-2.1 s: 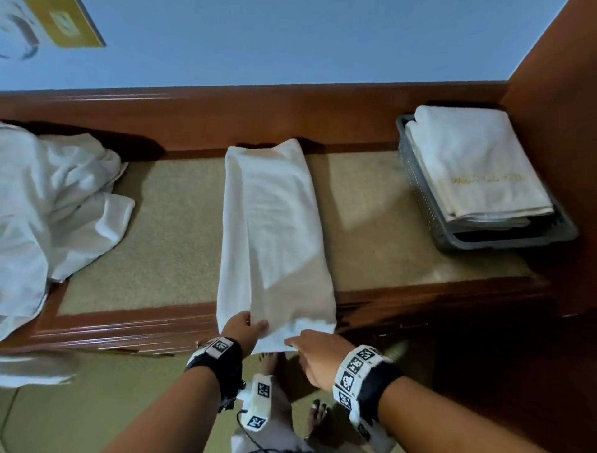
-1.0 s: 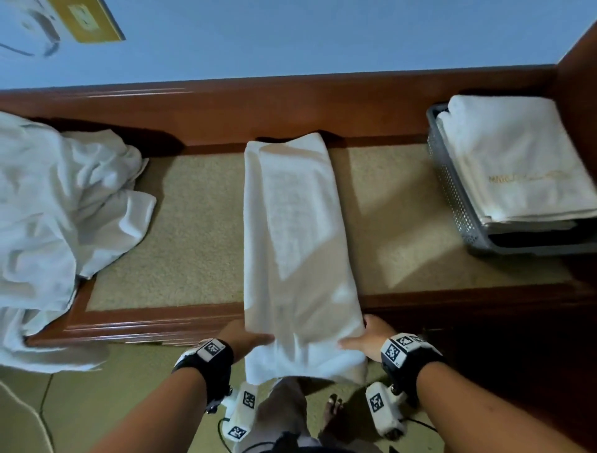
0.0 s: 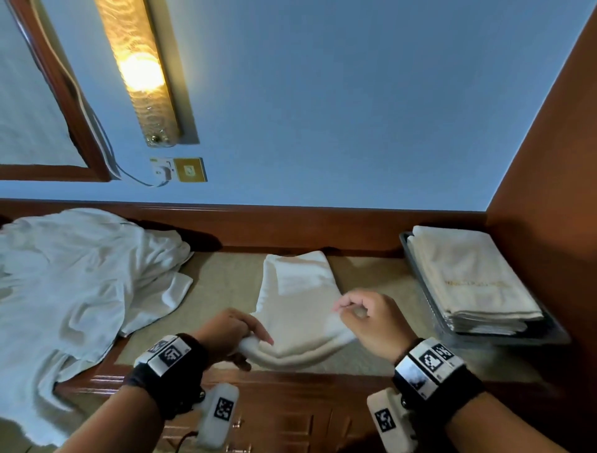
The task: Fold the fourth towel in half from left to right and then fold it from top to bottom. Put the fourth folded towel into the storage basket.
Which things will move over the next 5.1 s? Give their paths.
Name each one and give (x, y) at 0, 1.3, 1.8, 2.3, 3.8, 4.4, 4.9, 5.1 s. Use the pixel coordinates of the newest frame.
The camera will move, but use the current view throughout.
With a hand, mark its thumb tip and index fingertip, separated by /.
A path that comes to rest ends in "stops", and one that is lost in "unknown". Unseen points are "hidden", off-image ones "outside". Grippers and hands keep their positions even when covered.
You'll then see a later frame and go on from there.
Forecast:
white hotel towel with gold lettering: (298, 313) (287, 258) (296, 256) (297, 257) (279, 263) (277, 267) (278, 263) (279, 257)
left hand: (242, 337)/(264, 347) (280, 275)/(275, 275) (287, 261)/(283, 261) (276, 253)/(267, 256) (251, 298)/(243, 303) (248, 288)/(246, 299) (261, 279)/(256, 284) (265, 275)/(265, 277)
right hand: (341, 311)/(333, 315) (323, 269)/(314, 264) (323, 264)/(324, 263) (317, 257)/(322, 256) (307, 307)/(314, 313) (306, 302)/(316, 309) (305, 287)/(317, 294) (312, 280)/(316, 283)

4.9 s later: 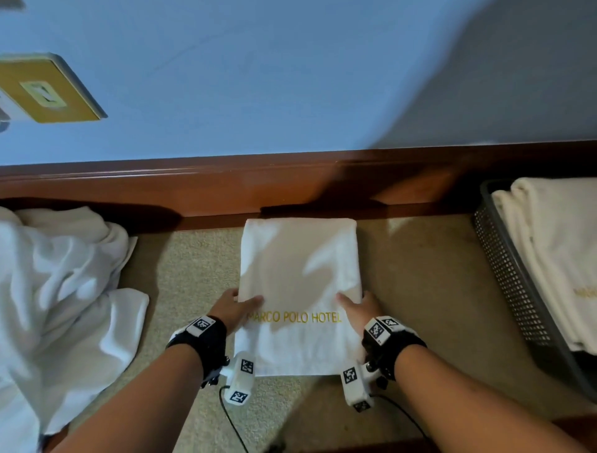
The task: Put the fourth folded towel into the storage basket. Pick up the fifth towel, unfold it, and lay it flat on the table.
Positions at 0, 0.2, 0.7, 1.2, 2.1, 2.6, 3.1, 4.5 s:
white hotel towel with gold lettering: (299, 294) (307, 301) (495, 338) outside outside outside outside hidden
left hand: (266, 296)/(257, 297) (277, 307)/(272, 293) (405, 305)/(390, 285) outside (588, 230)/(577, 184) outside/(595, 272) (398, 353)/(372, 305) outside
right hand: (337, 295)/(352, 297) (351, 290)/(353, 288) (497, 289)/(486, 282) outside outside outside (519, 329)/(502, 294) outside

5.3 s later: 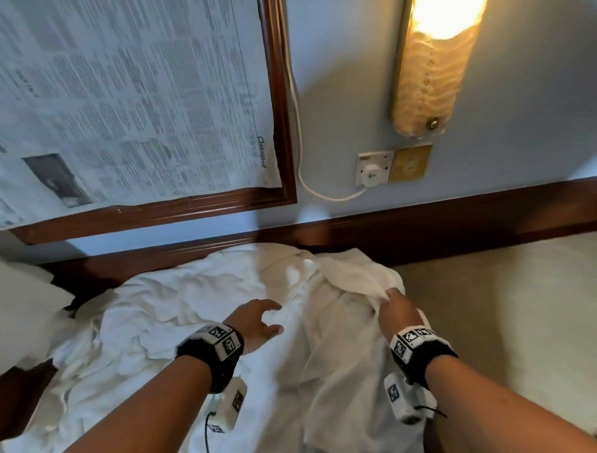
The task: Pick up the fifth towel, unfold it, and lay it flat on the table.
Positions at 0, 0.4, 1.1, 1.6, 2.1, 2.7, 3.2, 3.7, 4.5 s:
white hotel towel with gold lettering: (336, 355) (334, 356) (268, 371) (242, 333) outside hidden hidden hidden hidden
left hand: (284, 324)/(282, 302) (292, 281)/(290, 277) (212, 271)/(224, 277) (241, 284)/(221, 251) outside unknown
right hand: (387, 302)/(385, 298) (270, 289)/(276, 277) (283, 273)/(284, 272) (224, 208)/(213, 196) unknown

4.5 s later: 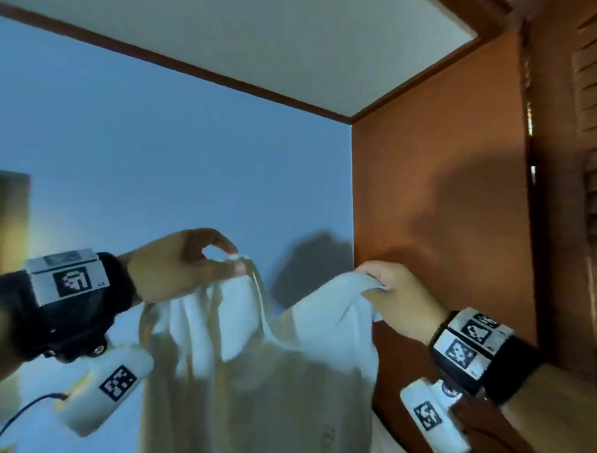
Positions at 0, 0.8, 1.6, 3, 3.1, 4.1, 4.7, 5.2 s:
white hotel towel with gold lettering: (266, 374) outside outside hidden hidden hidden hidden hidden
left hand: (253, 265)/(240, 256) outside outside outside outside outside outside outside
right hand: (352, 284)/(354, 295) (172, 262)/(147, 291) outside/(57, 328) unknown

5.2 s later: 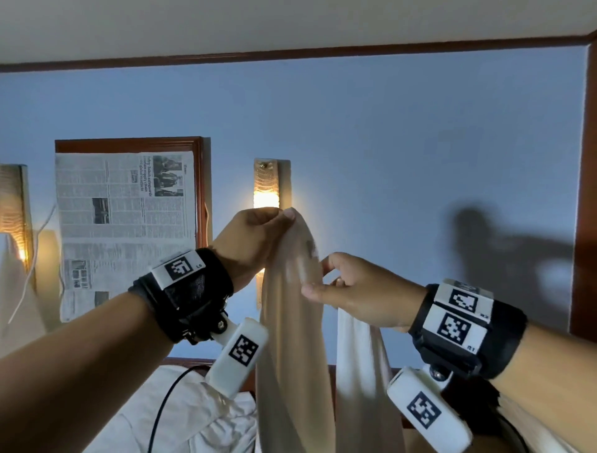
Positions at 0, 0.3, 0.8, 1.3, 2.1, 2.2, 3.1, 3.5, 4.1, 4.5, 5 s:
white hotel towel with gold lettering: (308, 374) (330, 390) (331, 396) (321, 401) (324, 399) (323, 398) (302, 427) (306, 448) outside outside outside
left hand: (295, 211)/(297, 234) (312, 257)/(316, 278) (329, 274)/(336, 292) (324, 275)/(327, 291) (327, 284)/(325, 301) (331, 283)/(323, 303) (278, 246)/(274, 261) (261, 263)/(259, 281) (321, 305)/(325, 312) (326, 319)/(337, 324) (348, 363)/(336, 367)
right hand: (304, 284)/(312, 280) (342, 292)/(326, 275) (330, 287)/(339, 280) (333, 289)/(332, 294) (328, 329)/(325, 327) (334, 325)/(329, 329) (359, 428)/(392, 442) outside (310, 395)/(323, 364) (314, 369)/(325, 351) (353, 299)/(373, 324)

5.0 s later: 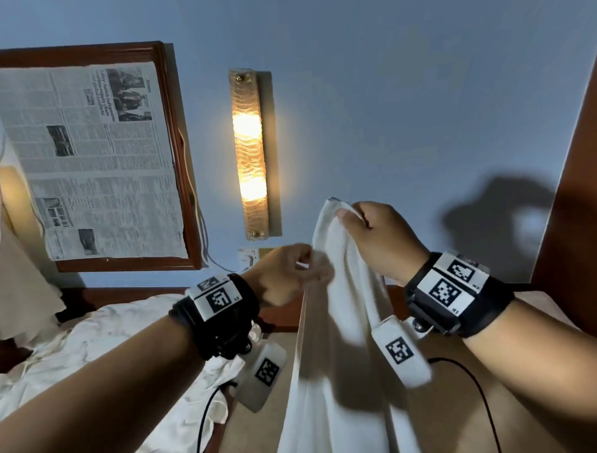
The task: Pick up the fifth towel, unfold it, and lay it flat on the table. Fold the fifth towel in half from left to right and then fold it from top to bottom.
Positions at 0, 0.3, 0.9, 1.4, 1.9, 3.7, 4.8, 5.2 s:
white hotel towel with gold lettering: (340, 350) (340, 340) (327, 363) (356, 418) outside outside (367, 352) (368, 380)
left hand: (336, 269)/(324, 275) (331, 227)/(320, 251) (338, 289)/(312, 301) (242, 422)/(215, 441) (337, 387)/(313, 397) (240, 407)/(252, 401) (283, 304)/(277, 307) (316, 331)/(312, 331)
right hand: (341, 209)/(361, 232) (364, 214)/(345, 178) (351, 230)/(334, 230) (403, 252)/(383, 254) (322, 402)/(315, 404) (555, 397)/(559, 405) (435, 302)/(442, 309) (409, 339)/(413, 335)

